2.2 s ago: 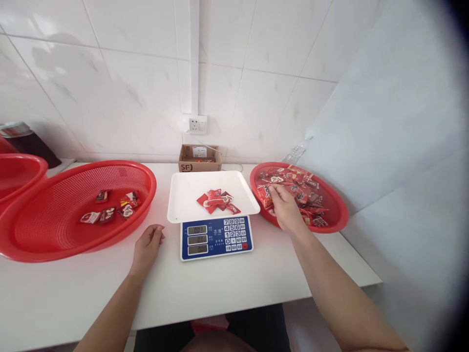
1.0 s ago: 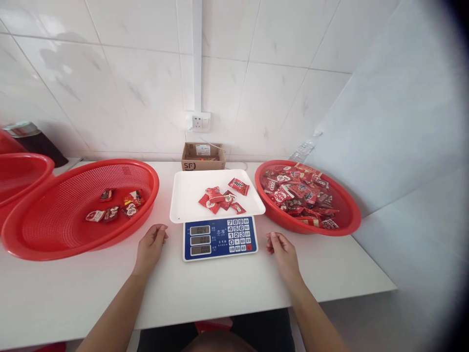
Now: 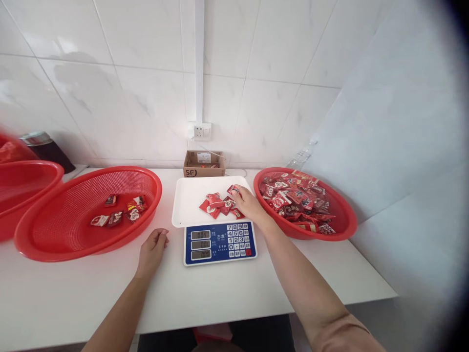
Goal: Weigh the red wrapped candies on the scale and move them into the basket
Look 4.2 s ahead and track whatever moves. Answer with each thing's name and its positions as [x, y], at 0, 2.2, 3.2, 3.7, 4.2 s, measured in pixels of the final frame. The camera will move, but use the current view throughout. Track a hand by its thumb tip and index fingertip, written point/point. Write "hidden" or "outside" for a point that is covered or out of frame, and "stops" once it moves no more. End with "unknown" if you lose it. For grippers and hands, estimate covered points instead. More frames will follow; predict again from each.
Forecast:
red perforated plastic basket: [89, 212] [57, 205] [96, 203] stops
handful of red wrapped candies: [213, 204] [213, 204] [218, 201] [198, 203] [128, 218]
left hand: [166, 232]/[168, 234] [105, 218]/[98, 215] [233, 217]/[231, 192] [214, 192]/[208, 181] [162, 179]/[156, 179]
right hand: [232, 191]/[231, 184] [262, 237]/[257, 239] stops

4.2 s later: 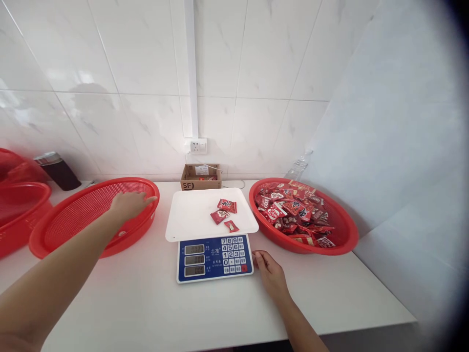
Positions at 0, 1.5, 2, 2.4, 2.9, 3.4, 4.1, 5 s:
dark red wrapped candy: hidden hidden hidden [288, 219] [246, 199] [207, 218] stops
red and white candy packet: hidden hidden hidden hidden hidden hidden [304, 201] [229, 217]
right hand: [256, 253]/[252, 256] [257, 254]/[252, 256] [303, 222]/[299, 211] [297, 223]/[287, 219] [256, 200]/[253, 196] [230, 200]/[227, 197] [304, 201]/[299, 194] [241, 212]/[237, 204]

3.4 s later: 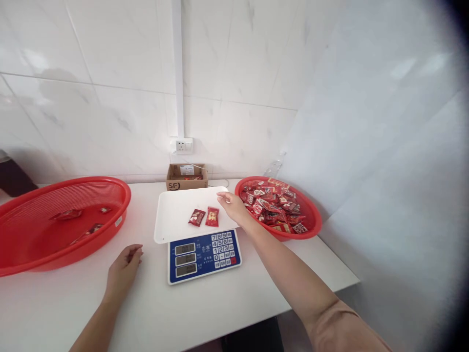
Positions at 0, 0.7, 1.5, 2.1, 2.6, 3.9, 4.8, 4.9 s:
red and white candy packet: hidden [282, 196] [219, 215] stops
large red candy packet with white label: hidden hidden hidden hidden hidden [271, 184] [244, 181] [257, 183]
right hand: [219, 198]/[216, 195] [283, 196]/[278, 190] [230, 208]/[226, 201] [272, 211]/[266, 210] [262, 222]/[260, 214] [268, 186]/[268, 186] [243, 185]/[244, 186] [255, 185]/[257, 189]

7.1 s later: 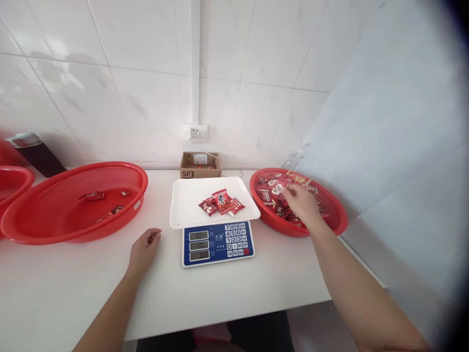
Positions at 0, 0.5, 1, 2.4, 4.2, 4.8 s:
right hand: [281, 188]/[282, 190] [265, 240]/[263, 233] [262, 239]/[259, 236] [265, 227]/[262, 222] [285, 203]/[283, 195] [310, 195]/[306, 193]

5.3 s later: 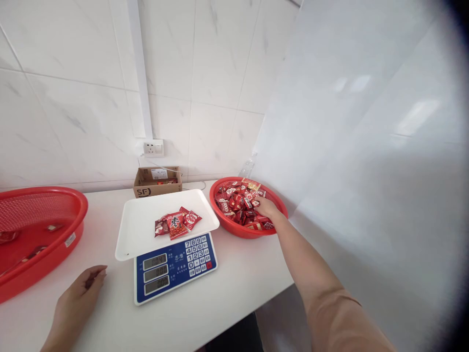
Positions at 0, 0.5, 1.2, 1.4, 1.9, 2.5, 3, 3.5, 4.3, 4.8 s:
small shiny red candy: hidden [255, 195] [218, 219] [220, 223] [223, 232] [221, 230] [222, 230] [219, 229] [181, 214] [180, 213]
right hand: [255, 208]/[251, 201] [254, 193]/[253, 196] [219, 212]/[219, 220] [223, 215]/[221, 219] [222, 229]/[224, 229] [222, 234]/[223, 224] [226, 230]/[224, 223] [221, 226]/[217, 222] [183, 214]/[175, 209] [232, 220]/[229, 215]

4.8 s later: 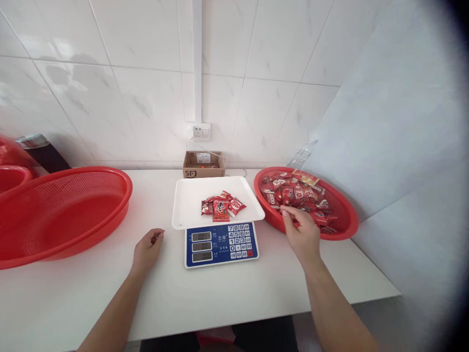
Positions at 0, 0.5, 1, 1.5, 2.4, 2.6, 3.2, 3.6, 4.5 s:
red perforated plastic basket: [59, 215] [59, 215] [59, 215] [49, 215] [85, 214] stops
red and white candy packet: [236, 205] [236, 205] [236, 205] [236, 205] [236, 205] [236, 205] [236, 205] [236, 205] [241, 197]
large red candy packet with white label: [221, 210] [221, 210] [221, 210] [221, 210] [224, 209] [227, 205] [198, 173] [121, 215] [71, 244]
small shiny red candy: [226, 196] [226, 196] [226, 196] [226, 196] [226, 196] [226, 194] [197, 173] [127, 190] [118, 210]
left hand: [162, 235]/[164, 234] [163, 235]/[164, 234] [163, 235]/[164, 234] [114, 223]/[108, 213] [230, 211]/[225, 192] [240, 213]/[235, 194] [203, 175]/[197, 172] [133, 185]/[126, 194] [239, 201]/[237, 195]
right hand: [286, 212]/[280, 207] [296, 222]/[291, 217] [286, 228]/[282, 222] [266, 242]/[264, 233] [266, 242]/[263, 234] [266, 242]/[262, 235] stops

